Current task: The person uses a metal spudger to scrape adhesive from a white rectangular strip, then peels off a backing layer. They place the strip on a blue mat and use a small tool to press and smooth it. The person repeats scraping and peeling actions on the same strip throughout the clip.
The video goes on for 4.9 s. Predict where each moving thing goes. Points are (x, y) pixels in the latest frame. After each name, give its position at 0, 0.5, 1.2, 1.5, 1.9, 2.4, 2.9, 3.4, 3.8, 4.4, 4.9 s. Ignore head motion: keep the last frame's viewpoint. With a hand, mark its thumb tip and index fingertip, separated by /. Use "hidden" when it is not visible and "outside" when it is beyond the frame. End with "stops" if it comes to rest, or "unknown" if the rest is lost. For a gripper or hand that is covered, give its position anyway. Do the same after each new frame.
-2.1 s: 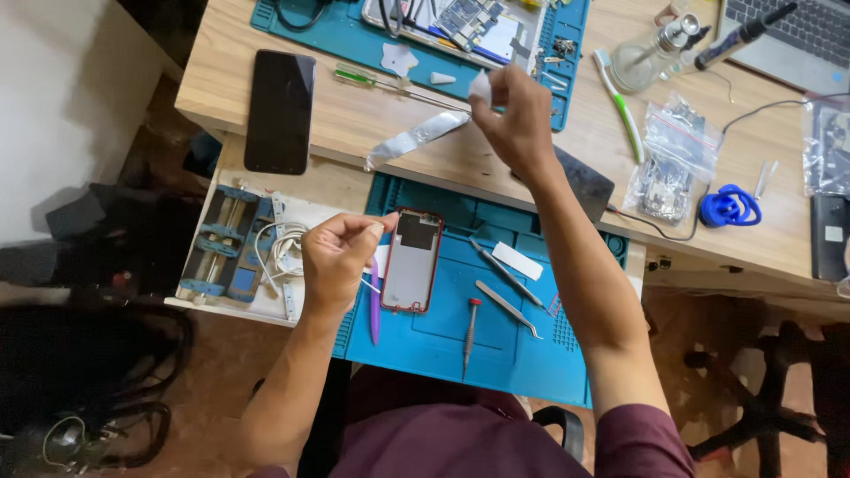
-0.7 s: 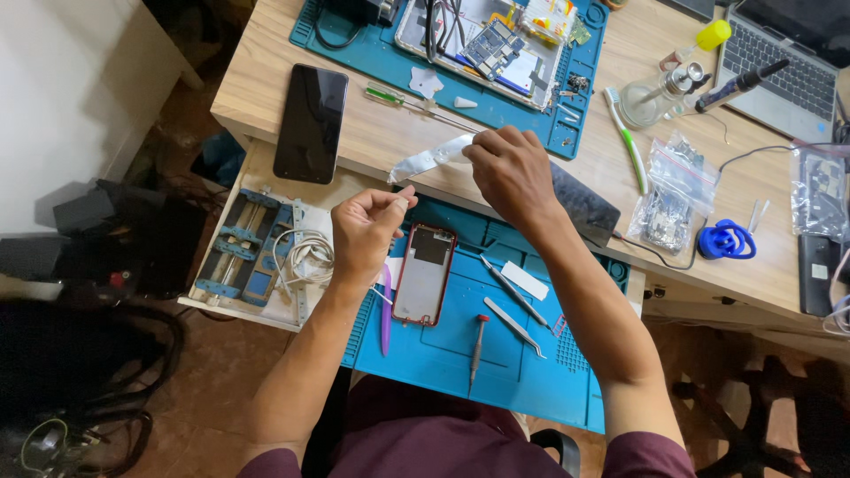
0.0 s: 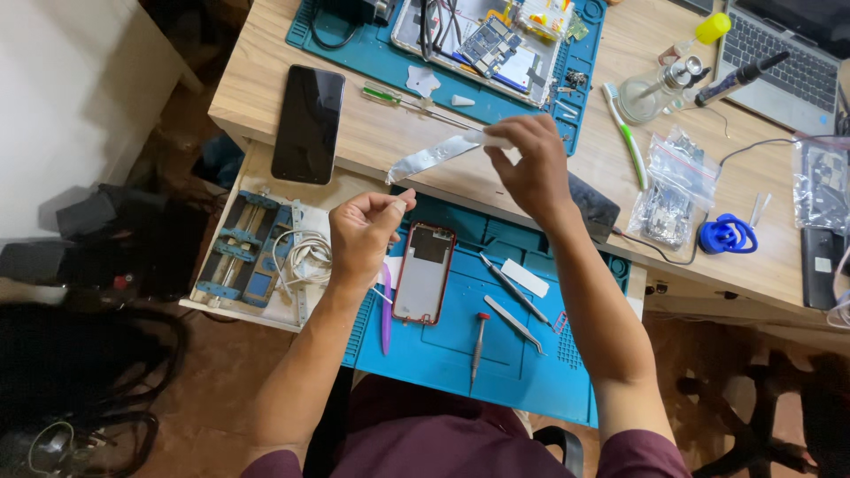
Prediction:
small translucent glue bottle: (497, 142) (521, 108) stops
double-ended metal spudger: (515, 289) (515, 289) (511, 290) (534, 293) (522, 171) (488, 150) (484, 151) (597, 258) (638, 306) (630, 301) (626, 297)
left hand: (407, 205)/(412, 202) (420, 212)/(424, 207) (449, 231)/(452, 232) (433, 221)/(437, 220) (410, 179)/(415, 177) (404, 172)/(409, 168) (405, 171)/(412, 170) (481, 240)/(488, 238) (525, 279)/(530, 281) (528, 279)/(534, 277) (527, 277)/(534, 275)
right hand: (490, 143)/(484, 131) (515, 121)/(531, 109) (526, 317)/(535, 308) (549, 311)/(549, 302) (481, 169)/(475, 153) (452, 147)/(453, 147) (447, 153)/(448, 151) (550, 251)/(544, 241) (576, 290)/(581, 283) (570, 287)/(577, 280) (569, 284)/(574, 276)

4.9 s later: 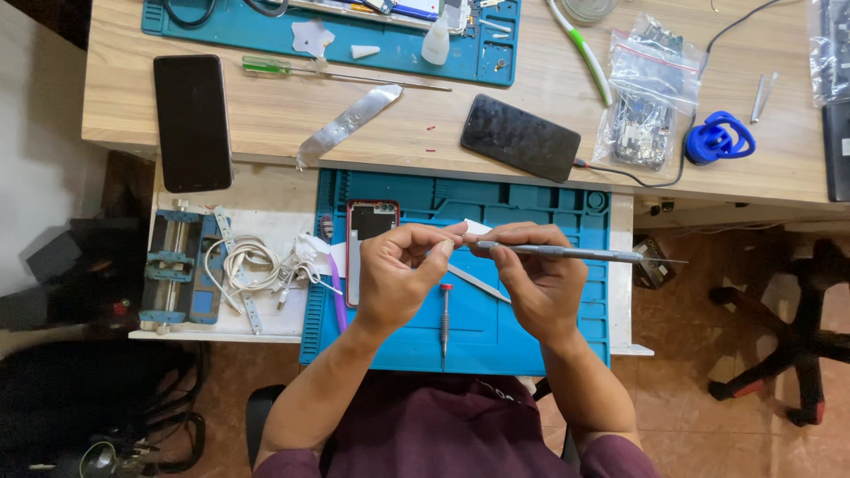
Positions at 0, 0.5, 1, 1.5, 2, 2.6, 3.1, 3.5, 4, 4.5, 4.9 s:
double-ended metal spudger: (560, 251) (558, 253) (558, 253) (559, 255) (559, 255) (559, 257) (560, 258) (609, 282) (551, 270) (544, 265) (545, 259)
tiny red phone button: (465, 238) (465, 238) (465, 237) (466, 239) (465, 239) (466, 240) (467, 239) (480, 241) (497, 243) (508, 238) (513, 235)
left hand: (451, 246)/(461, 241) (451, 245)/(461, 241) (452, 246)/(461, 239) (453, 245)/(463, 240) (454, 245)/(461, 241) (455, 245)/(462, 240) (455, 243)/(463, 241) (459, 241)/(466, 242) (493, 241)/(498, 242) (501, 243)/(508, 239) (506, 239)/(512, 235)
right hand: (492, 248)/(496, 237) (489, 247)/(495, 238) (490, 247)/(499, 237) (492, 250)/(498, 239) (491, 249)/(498, 240) (490, 250)/(495, 238) (493, 249)/(499, 240) (555, 247)/(554, 233) (508, 252)/(519, 236) (513, 247)/(525, 236) (517, 244)/(523, 239)

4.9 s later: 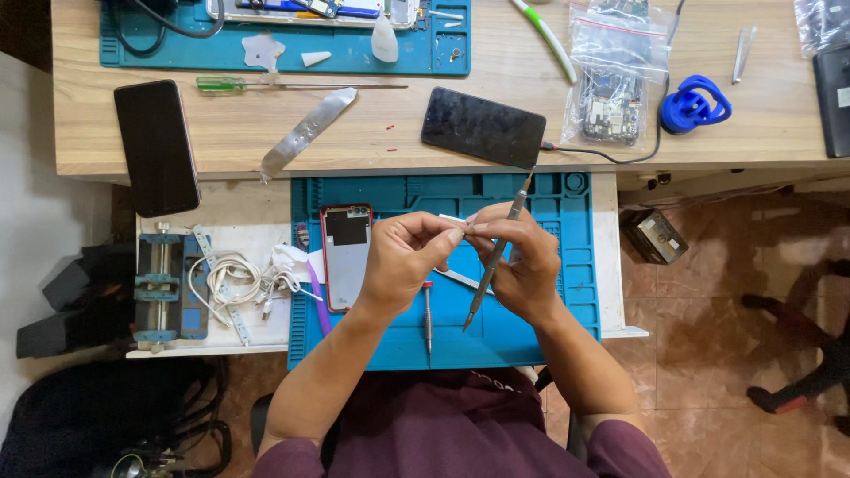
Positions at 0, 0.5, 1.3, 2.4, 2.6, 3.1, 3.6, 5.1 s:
double-ended metal spudger: (498, 250) (503, 255) (503, 257) (502, 273) (507, 280) (508, 284) (519, 278) (466, 274)
tiny red phone button: (466, 228) (467, 235) (465, 243) (462, 256) (458, 256) (459, 256) (468, 262) (424, 251)
left hand: (461, 232)/(468, 228) (455, 235)/(466, 226) (461, 250)/(463, 239) (462, 264)/(455, 261) (459, 264)/(450, 262) (464, 264)/(439, 252) (467, 269)/(442, 229) (420, 254)/(432, 252)
right hand: (470, 237)/(472, 232) (472, 239)/(481, 231) (472, 242)/(479, 228) (465, 256)/(484, 240) (467, 264)/(483, 252) (469, 266)/(485, 253) (472, 263)/(492, 249) (438, 256)/(443, 250)

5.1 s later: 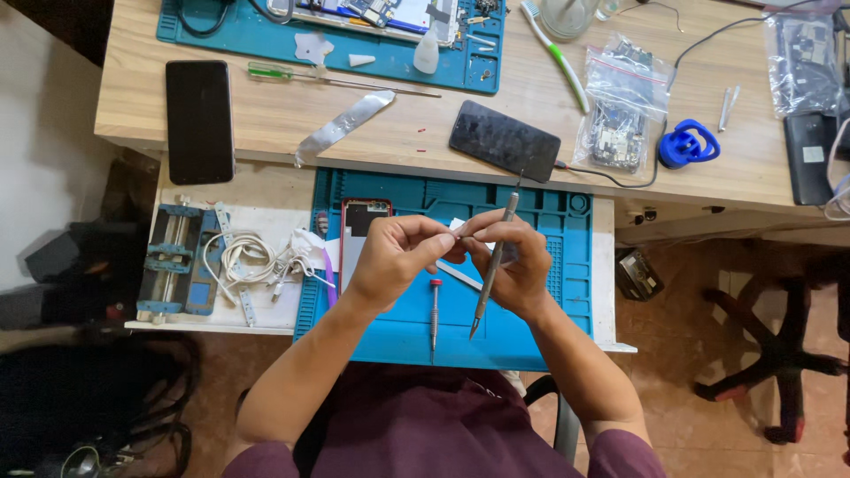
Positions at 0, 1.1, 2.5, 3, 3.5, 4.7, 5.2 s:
double-ended metal spudger: (495, 259) (486, 176) (378, 104) (484, 222) (539, 242) (530, 238) (532, 240)
tiny red phone button: (457, 236) hidden hidden hidden (447, 248) stops
left hand: (452, 238)/(462, 239) (386, 231)/(392, 231) (317, 232)/(327, 231) (385, 236)/(391, 236) (445, 253)/(451, 254) stops
right hand: (469, 242)/(477, 235) (449, 156)/(428, 146) (342, 118)/(341, 113) (432, 231)/(434, 221) (477, 247)/(481, 240) (468, 244)/(470, 237) (467, 245)/(469, 238)

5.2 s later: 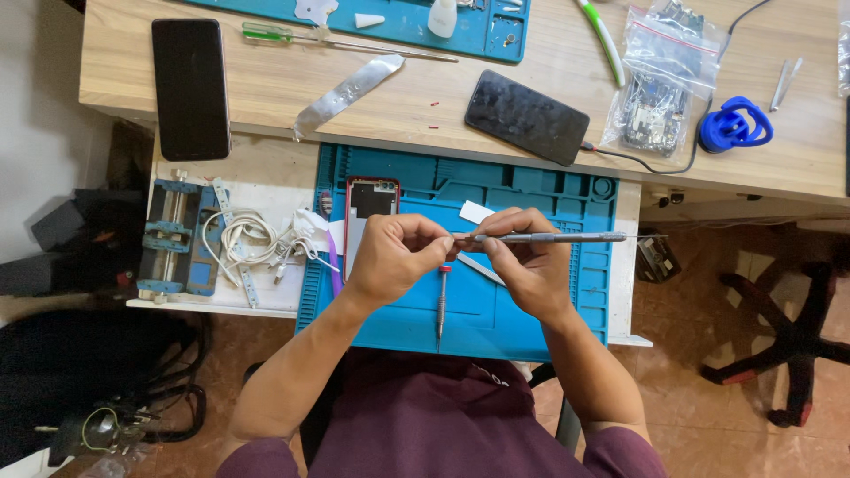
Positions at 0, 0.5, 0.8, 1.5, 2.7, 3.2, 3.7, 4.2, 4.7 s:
double-ended metal spudger: (551, 238) (552, 237) (551, 237) (502, 230) (464, 232) stops
tiny red phone button: (454, 240) (455, 240) (454, 241) hidden (483, 249) (484, 248) (485, 246) hidden hidden
left hand: (452, 243)/(460, 245) (452, 243)/(461, 245) (452, 242)/(460, 244) (471, 288)/(479, 293) (485, 251)/(492, 252) (484, 251)/(490, 252) (480, 246)/(490, 248) (432, 247)/(441, 248) (402, 250)/(415, 253)
right hand: (478, 239)/(481, 231) (484, 239)/(486, 231) (480, 237)/(484, 231) (511, 254)/(516, 256) (496, 249)/(486, 245) (491, 250)/(484, 248) (499, 244)/(492, 246) (492, 146)/(487, 147) (446, 111)/(451, 112)

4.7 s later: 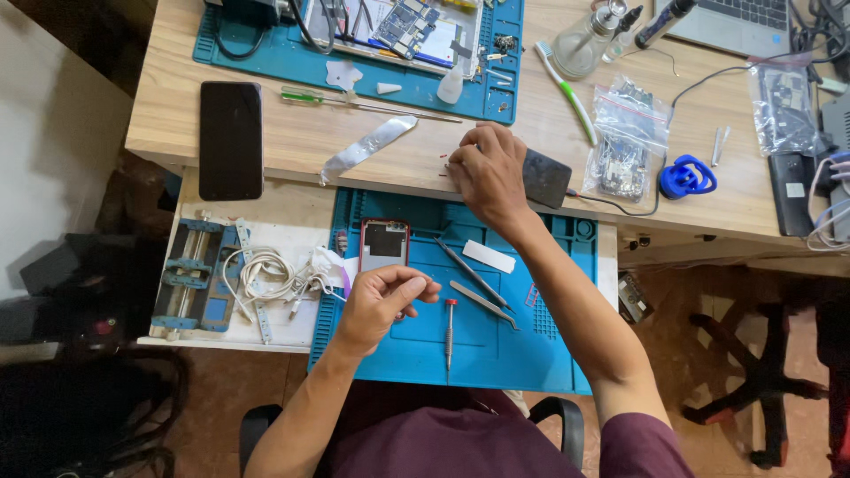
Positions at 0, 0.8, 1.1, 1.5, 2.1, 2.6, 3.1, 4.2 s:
left hand: (423, 280)/(433, 283) (431, 266)/(438, 289) (457, 273)/(448, 316) (475, 327)/(473, 349) (424, 280)/(429, 298) (429, 252)/(436, 249) (446, 233)/(446, 237) (453, 221)/(468, 219)
right hand: (452, 163)/(457, 164) (518, 212)/(509, 198) (538, 271)/(526, 262) (537, 290)/(530, 285) (530, 295)/(526, 286) (531, 292)/(526, 284) (555, 277)/(549, 267) (506, 262)/(505, 259)

